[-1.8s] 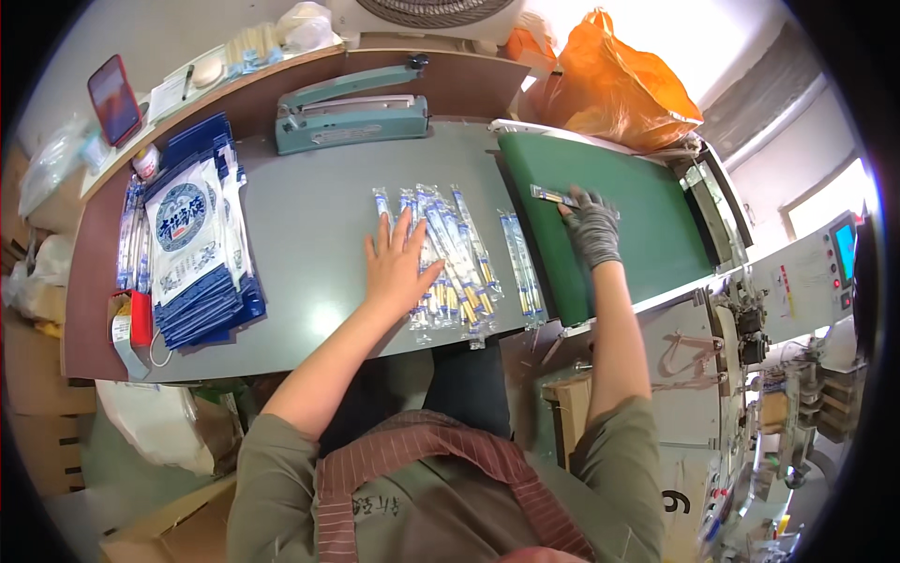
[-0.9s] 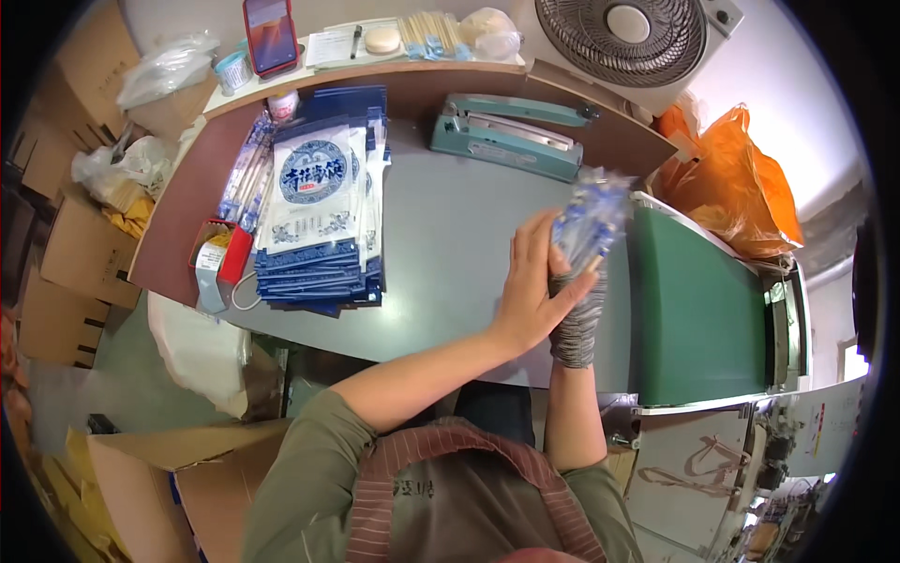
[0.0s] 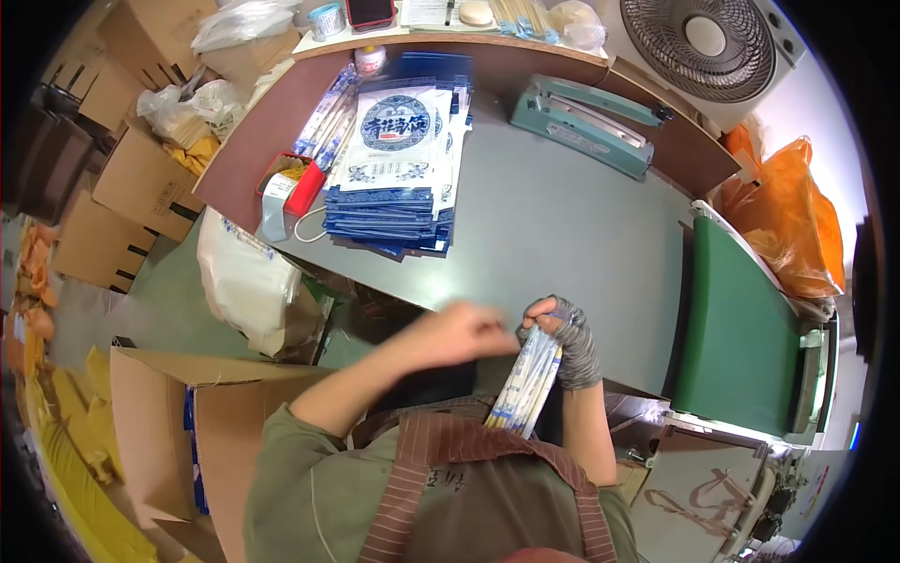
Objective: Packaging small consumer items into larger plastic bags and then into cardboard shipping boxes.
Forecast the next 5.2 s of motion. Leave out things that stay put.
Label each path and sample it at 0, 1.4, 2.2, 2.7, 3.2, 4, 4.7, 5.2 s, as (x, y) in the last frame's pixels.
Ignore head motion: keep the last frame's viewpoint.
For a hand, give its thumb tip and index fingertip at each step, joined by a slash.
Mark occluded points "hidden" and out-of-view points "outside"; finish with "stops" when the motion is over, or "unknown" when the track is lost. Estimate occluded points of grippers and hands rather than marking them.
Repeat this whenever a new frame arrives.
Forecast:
bundle of wrapped chopsticks: (527, 377) (552, 400) (525, 381) (513, 395) hidden hidden hidden hidden
blue and white printed plastic bag: (395, 137) (546, 246) (551, 243) (537, 307) (551, 305) (594, 197) (508, 226) (495, 221)
bundle of wrapped chopsticks: hidden hidden (787, 392) (787, 392) (787, 392) (787, 392) (771, 373) (777, 377)
left hand: (507, 342)/(496, 335) (520, 287)/(537, 277) (532, 299)/(530, 282) (493, 359)/(517, 338) (479, 373)/(503, 349) (639, 135)/(622, 104) (506, 321)/(531, 285) (502, 331)/(522, 291)
right hand: (542, 320)/(531, 315) (584, 346)/(576, 340) (535, 318)/(532, 317) (517, 397)/(533, 380) (558, 379)/(567, 357) (684, 128)/(664, 121) (735, 352)/(766, 348) (761, 380)/(783, 390)

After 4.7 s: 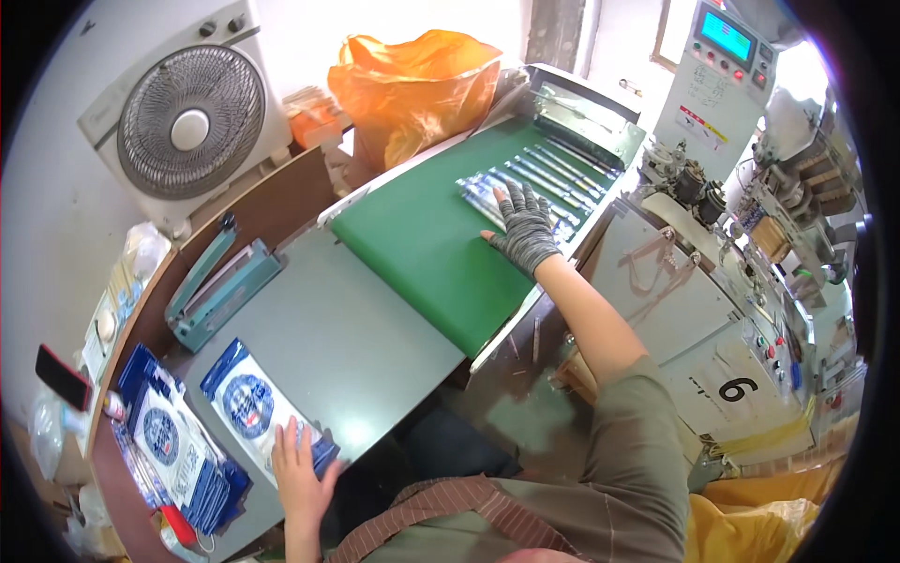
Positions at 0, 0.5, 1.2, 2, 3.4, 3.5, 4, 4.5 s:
bundle of wrapped chopsticks: (517, 201) (551, 171) (548, 169) (331, 380) (303, 417) (280, 379) (307, 472) (311, 528)
left hand: (324, 466)/(302, 434) (337, 469)/(311, 437) (338, 463)/(308, 429) (332, 367)/(298, 357) (306, 356)/(305, 349) (325, 350)/(279, 336) (383, 447)/(377, 414) (215, 494)/(202, 481)
right hand: (487, 231)/(503, 187) (549, 191)/(574, 162) (557, 196)/(564, 169) (386, 307)/(384, 278) (311, 358)/(317, 338) (319, 339)/(313, 321) (305, 401)/(301, 322) (318, 452)/(318, 454)

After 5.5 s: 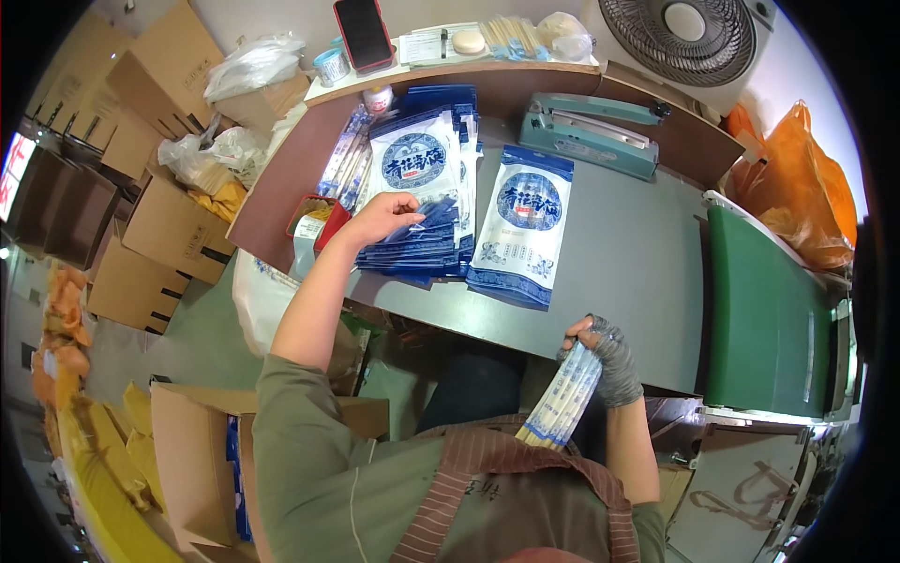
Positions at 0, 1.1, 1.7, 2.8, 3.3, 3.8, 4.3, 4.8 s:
bundle of wrapped chopsticks: (565, 394) (595, 402) (589, 409) (585, 406) (573, 430) hidden hidden hidden
blue and white printed plastic bag: (413, 169) (647, 336) (631, 302) (604, 264) (609, 323) (598, 275) (651, 231) (635, 214)
left hand: (422, 216)/(415, 219) (591, 347)/(602, 344) (585, 330)/(599, 319) (581, 340)/(602, 317) (559, 410)/(586, 402) (565, 350)/(590, 338) (675, 187)/(681, 146) (656, 157)/(650, 143)
right hand: (586, 333)/(576, 332) (607, 349)/(597, 345) (614, 348)/(607, 349) (605, 342)/(600, 346) (578, 430)/(577, 409) (617, 354)/(631, 338) (715, 219)/(700, 217) (714, 168)/(695, 152)

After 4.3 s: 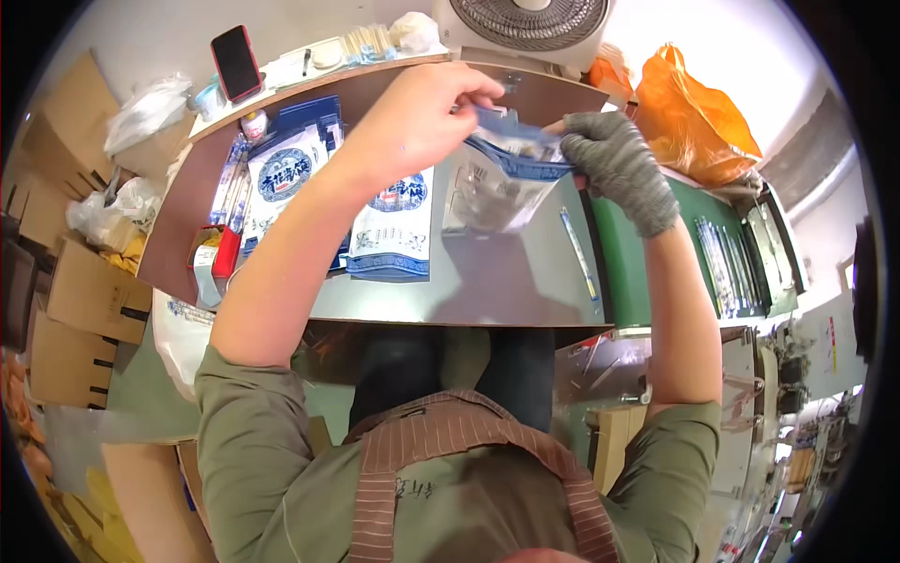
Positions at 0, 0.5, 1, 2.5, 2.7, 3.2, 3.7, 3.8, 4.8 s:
blue and white printed plastic bag: (392, 218) (392, 218) hidden (230, 495) (269, 467) hidden hidden hidden hidden
blue and white printed plastic bag: (502, 176) (483, 166) (386, 194) (173, 487) (224, 464) hidden hidden hidden hidden
bundle of wrapped chopsticks: (724, 267) (724, 267) (724, 267) (724, 267) (724, 267) (724, 267) (600, 260) (596, 261) (473, 231)
left hand: (492, 121)/(498, 88) (482, 105)/(474, 96) (389, 274)/(391, 251) (165, 492)/(170, 478) (216, 463)/(205, 474) (93, 448)/(78, 438) (575, 297)/(581, 273) (592, 297)/(596, 276) (433, 211)/(399, 202)
right hand: (555, 144)/(544, 148) (548, 101)/(528, 95) (433, 261)/(421, 244) (141, 408)/(137, 377) (247, 358)/(240, 322) (438, 373)/(436, 364) (723, 298)/(729, 293) (739, 291)/(750, 289) (519, 222)/(540, 216)

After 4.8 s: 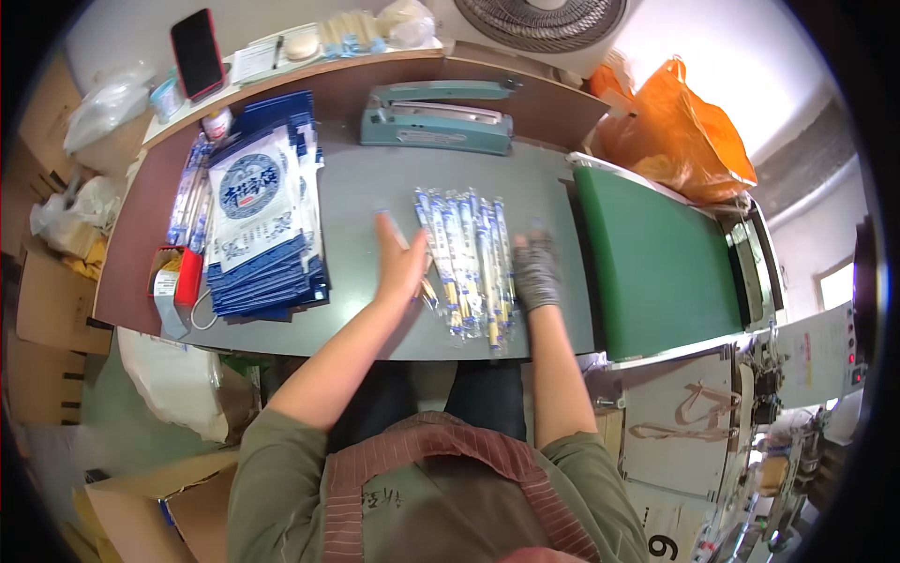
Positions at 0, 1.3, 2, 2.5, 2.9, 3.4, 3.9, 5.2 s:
bundle of wrapped chopsticks: (467, 265) (419, 387) (431, 383) (434, 386) (480, 410) (529, 419) (493, 396) hidden
blue and white printed plastic bag: (255, 200) (255, 200) (253, 200) (249, 201) (297, 227) (459, 252) (458, 247) (493, 263)
left hand: (418, 232)/(379, 218) (440, 364)/(428, 330) (256, 268)/(257, 252) (263, 245)/(261, 250) (343, 279)/(347, 270) (450, 324)/(458, 314) (464, 334)/(468, 326) (479, 244)/(478, 213)
right hand: (509, 242)/(530, 233) (428, 321)/(411, 298) (434, 320)/(428, 318) (436, 320)/(430, 319) (468, 336)/(462, 331) (445, 347)/(443, 334) (455, 354)/(467, 331) (559, 193)/(552, 199)

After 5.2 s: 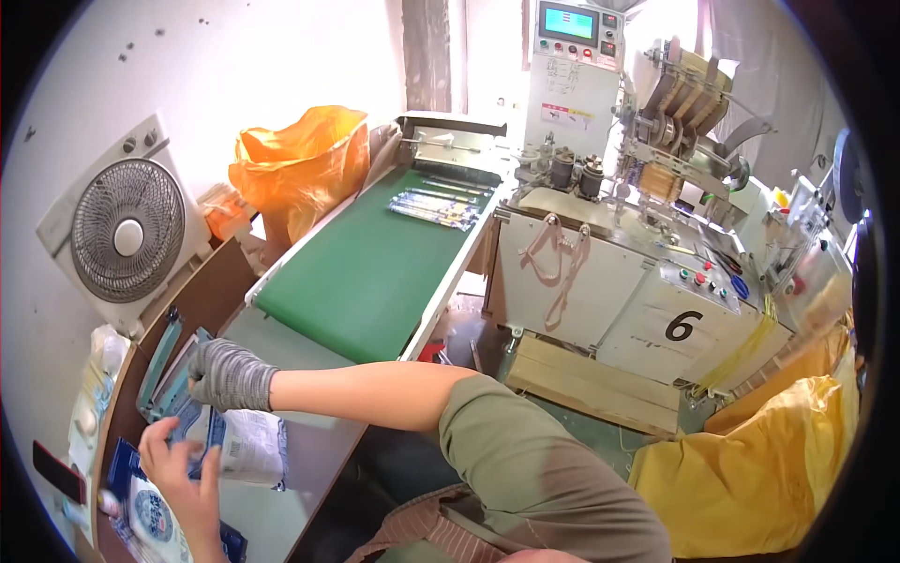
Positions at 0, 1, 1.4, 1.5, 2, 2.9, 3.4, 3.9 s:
blue and white printed plastic bag: (236, 445) (233, 420) (241, 439) (241, 433) (259, 458) (246, 463) (246, 459) (232, 450)
bundle of wrapped chopsticks: (436, 208) (436, 208) (436, 208) (436, 208) (436, 208) (398, 222) (443, 208) (406, 235)
left hand: (196, 458)/(177, 449) (251, 486)/(252, 469) (291, 497)/(273, 484) (287, 487)/(258, 469) (275, 519)/(269, 505) (293, 496)/(262, 474) (288, 491)/(254, 479) (237, 492)/(212, 485)
right hand: (194, 388)/(199, 392) (286, 440)/(272, 433) (336, 430)/(329, 419) (337, 421)/(330, 413) (351, 443)/(342, 435) (401, 244)/(415, 208) (440, 194)/(459, 178) (432, 244)/(417, 216)

